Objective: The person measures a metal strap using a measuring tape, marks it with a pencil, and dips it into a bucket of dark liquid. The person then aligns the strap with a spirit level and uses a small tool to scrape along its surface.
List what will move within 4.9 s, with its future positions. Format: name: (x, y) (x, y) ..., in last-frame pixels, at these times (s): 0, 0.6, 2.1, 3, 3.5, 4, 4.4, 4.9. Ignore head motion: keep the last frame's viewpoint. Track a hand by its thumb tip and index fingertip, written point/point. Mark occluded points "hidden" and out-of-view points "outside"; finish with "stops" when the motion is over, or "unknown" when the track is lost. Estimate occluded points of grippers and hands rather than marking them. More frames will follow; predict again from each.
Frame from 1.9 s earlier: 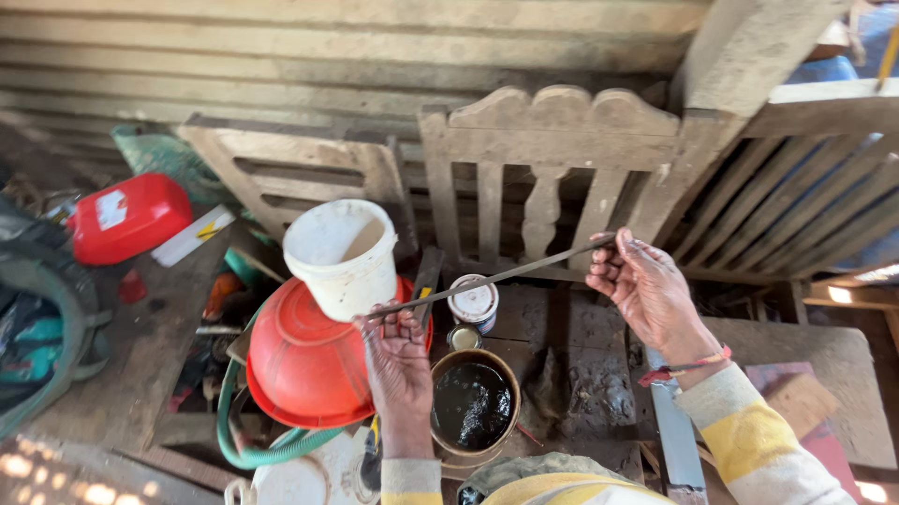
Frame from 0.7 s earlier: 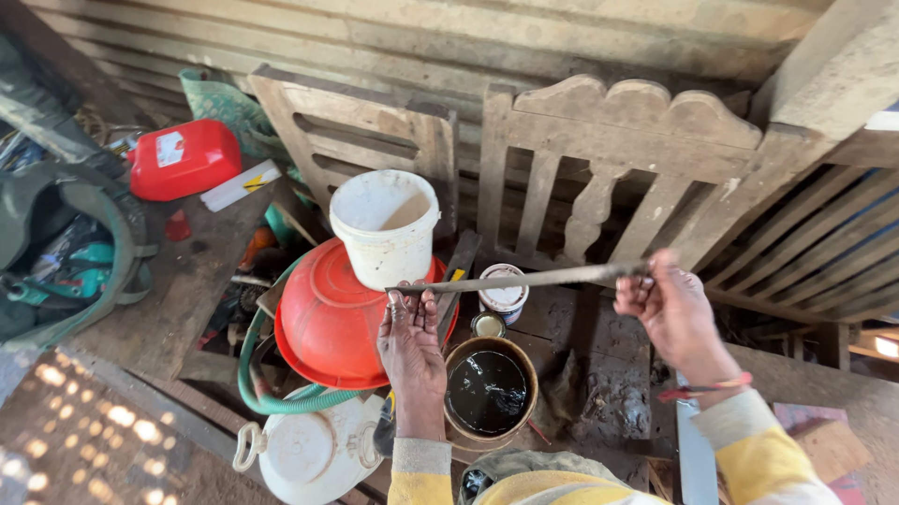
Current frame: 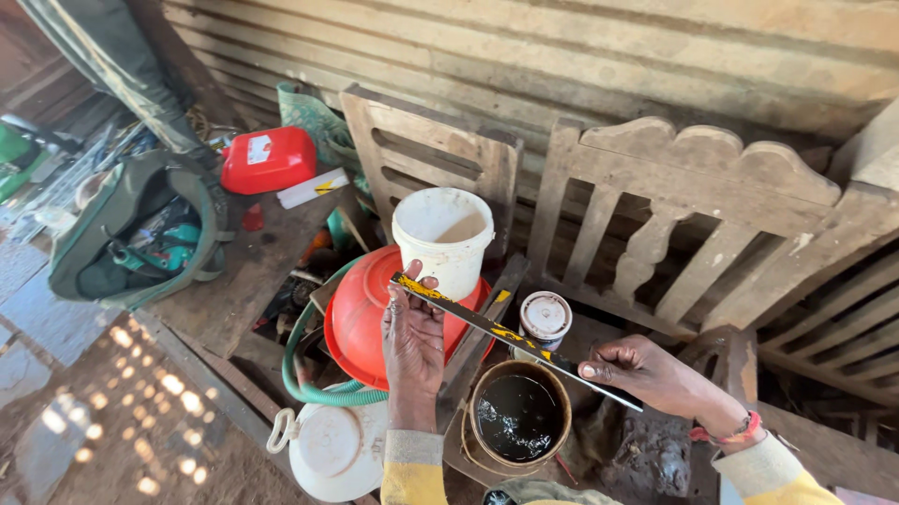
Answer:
grey steel saw blade: (514, 339) (505, 342) (512, 314) (537, 267) (582, 251) (587, 233) (530, 226) (524, 213)
left hand: (390, 289)/(412, 266) (393, 294)/(405, 271) (372, 303)/(369, 298) (415, 313)/(413, 310) (452, 318)/(455, 314) (460, 364)/(456, 348) (460, 375)/(449, 351) (455, 373)/(444, 350)
right hand: (583, 369)/(616, 387) (568, 365)/(580, 383) (671, 257)/(579, 336) (600, 257)/(594, 253) (621, 238)/(620, 237) (605, 229)/(604, 229) (536, 211)/(536, 216) (534, 202)/(534, 207)

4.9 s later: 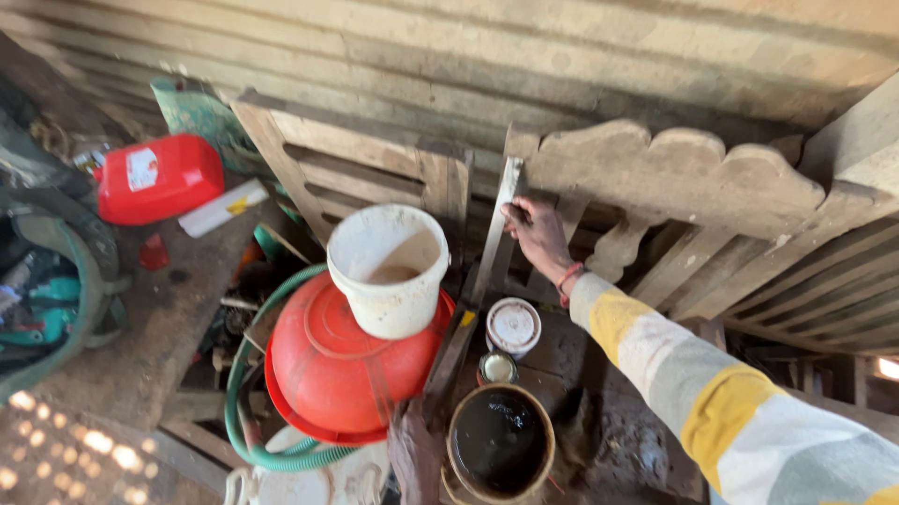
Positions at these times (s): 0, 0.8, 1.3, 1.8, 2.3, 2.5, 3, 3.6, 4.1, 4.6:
grey steel saw blade: (496, 231) (500, 270) stops
yellow and black metal blade with a rusty side: (445, 358) (445, 358) (445, 358) (454, 377) (450, 374) (453, 375) (462, 371) (445, 380) (435, 380) (487, 346)
left hand: (435, 417)/(420, 391) (440, 432)/(423, 413) (440, 444)/(425, 426) (446, 450)/(424, 427) (442, 455)/(426, 431) (443, 457)/(426, 433) (446, 450)/(432, 428) (434, 430)/(418, 422) (417, 409)/(413, 405) (480, 401)/(483, 389)
right hand: (504, 208)/(504, 212) (536, 280)/(531, 276) (552, 318)/(547, 321) (547, 344)/(541, 347) (551, 349)/(542, 353) (555, 349)/(543, 355) (567, 348)/(554, 353) (557, 355)/(543, 360) (558, 361)/(544, 371) (523, 394)/(500, 381)

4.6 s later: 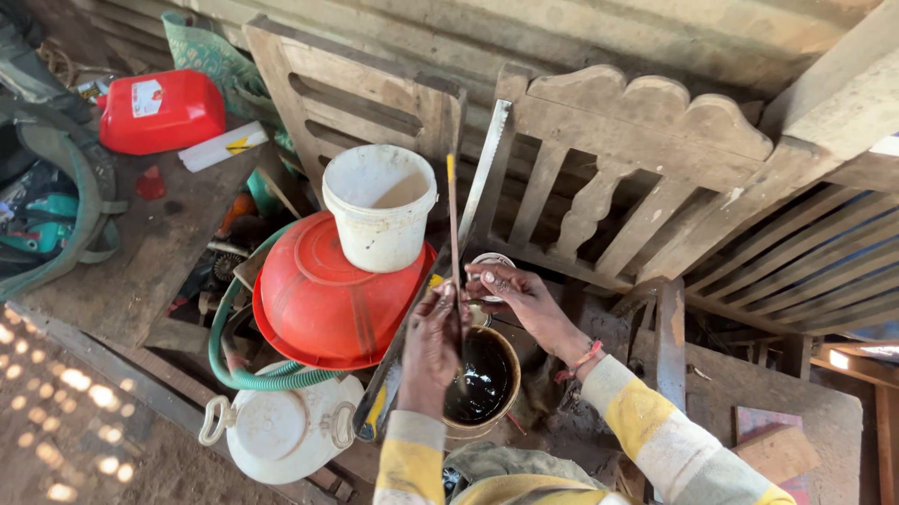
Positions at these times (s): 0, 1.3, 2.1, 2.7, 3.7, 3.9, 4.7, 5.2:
yellow and black metal blade with a rusty side: (457, 267) (510, 281) (506, 287) (494, 287) (472, 278) (480, 274) (526, 274) (526, 276)
left hand: (450, 290)/(453, 283) (485, 241)/(471, 243) (468, 237)/(453, 246) (446, 236)/(428, 236) (441, 244)/(434, 231) (442, 248)/(438, 227) (458, 243)/(459, 233) (445, 242)/(448, 242)
right hand: (490, 277)/(470, 274) (517, 268)/(501, 276) (522, 279)/(498, 287) (529, 292)/(511, 305) (526, 307)/(513, 304) (534, 311)/(525, 295) (566, 312)/(564, 280) (567, 312)/(567, 279)

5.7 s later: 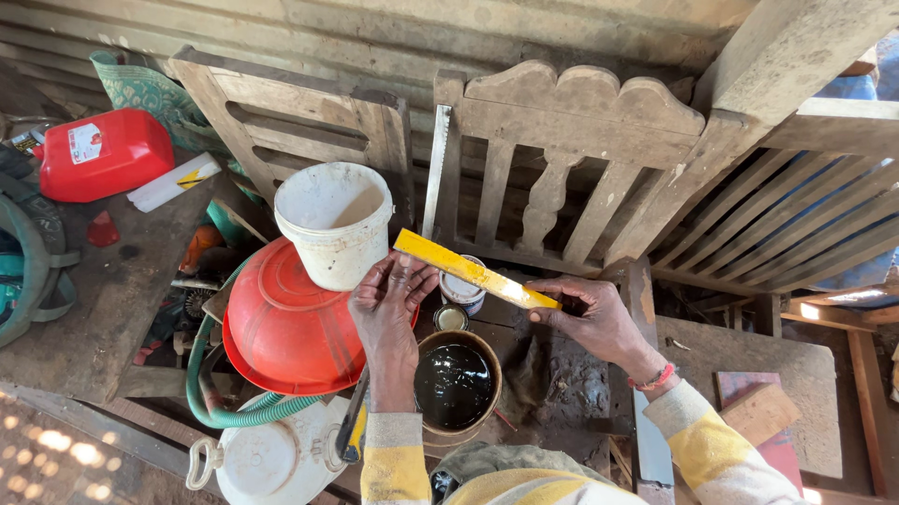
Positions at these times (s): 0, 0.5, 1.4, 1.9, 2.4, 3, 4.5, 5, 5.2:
yellow and black metal blade with a rusty side: (492, 281) (499, 282) (532, 318) (507, 359) (416, 353) (385, 365) (517, 319) (664, 389) (649, 418)
left hand: (403, 258)/(407, 253) (413, 259)/(416, 253) (446, 333)/(452, 340) (425, 368)/(416, 364) (392, 330)/(398, 323) (386, 354)/(383, 347) (485, 360)/(473, 346) (551, 385)/(548, 383) (555, 363)/(555, 365)
right hand: (533, 319)/(528, 286) (540, 321)/(535, 288) (537, 347)/(543, 315) (515, 389)/(521, 363) (442, 373)/(436, 359) (427, 351)/(420, 361) (558, 295)/(557, 287) (782, 387)/(773, 384) (757, 466)/(740, 463)

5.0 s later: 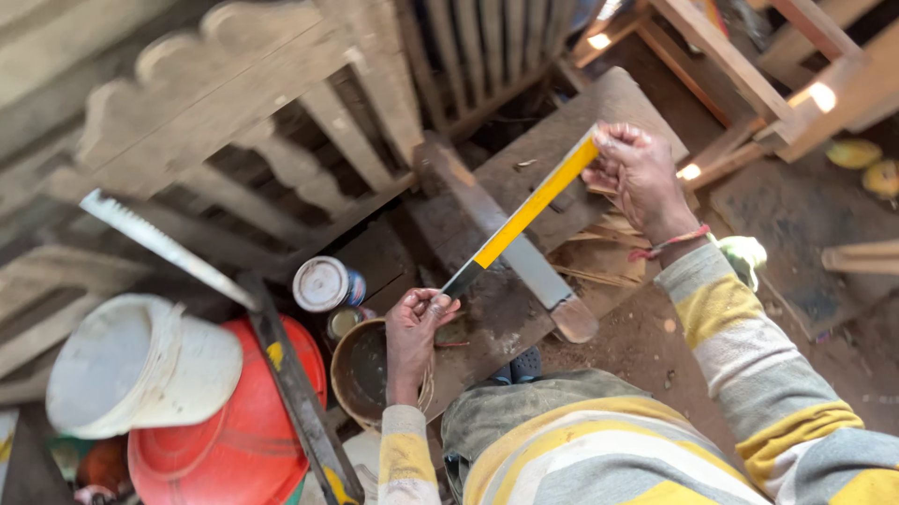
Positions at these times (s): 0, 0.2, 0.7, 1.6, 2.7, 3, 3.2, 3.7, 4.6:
yellow and black metal blade with a rusty side: (523, 217) (537, 243) (541, 279) (537, 256) (558, 278) (557, 289) (553, 291) (530, 285) (549, 298)
left hand: (444, 296)/(443, 295) (433, 277)/(436, 275) (422, 247)/(430, 248) (462, 205)/(455, 175) (460, 208)/(450, 192) (448, 217)/(445, 208) (445, 226)/(445, 215) (459, 240)/(454, 233) (500, 259)/(482, 243)
right hand: (600, 132)/(594, 133) (637, 199)/(626, 206) (619, 266)/(614, 309) (578, 317)/(590, 300) (592, 297)/(565, 315) (584, 303)/(561, 316) (580, 309)/(570, 325) (572, 318)/(581, 310) (583, 318)/(591, 332)

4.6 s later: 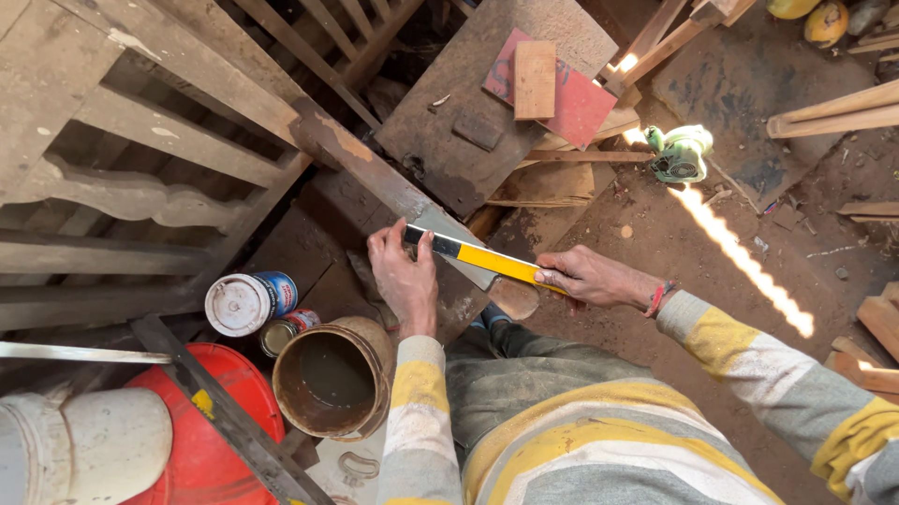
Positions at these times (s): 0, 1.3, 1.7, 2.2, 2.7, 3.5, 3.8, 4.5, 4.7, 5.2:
yellow and black metal blade with a rusty side: (494, 262) (540, 222) (539, 220) (520, 221) (452, 217) (450, 209) (491, 188) (527, 206) (519, 208) (511, 212)
grey rectangular sharpening stone: (457, 245) (455, 249) (455, 248) (387, 299) (330, 381) (340, 390) (347, 354) (423, 248) (428, 248) (434, 248)
left hand: (428, 234)/(402, 221) (448, 243)/(399, 233) (463, 225)/(395, 226) (359, 292)/(386, 272) (328, 359)/(320, 360) (357, 370)/(338, 396) (366, 334)/(344, 352) (444, 234)/(371, 221) (448, 234)/(372, 222) (454, 235)/(380, 227)
right hand: (536, 275)/(548, 284) (571, 242)/(570, 252) (569, 242)/(571, 253) (554, 243)/(556, 251) (488, 229)/(500, 236) (488, 221)/(500, 227) (524, 211)/(532, 220) (553, 232)/(557, 245) (547, 234)/(547, 246) (539, 234)/(541, 249)

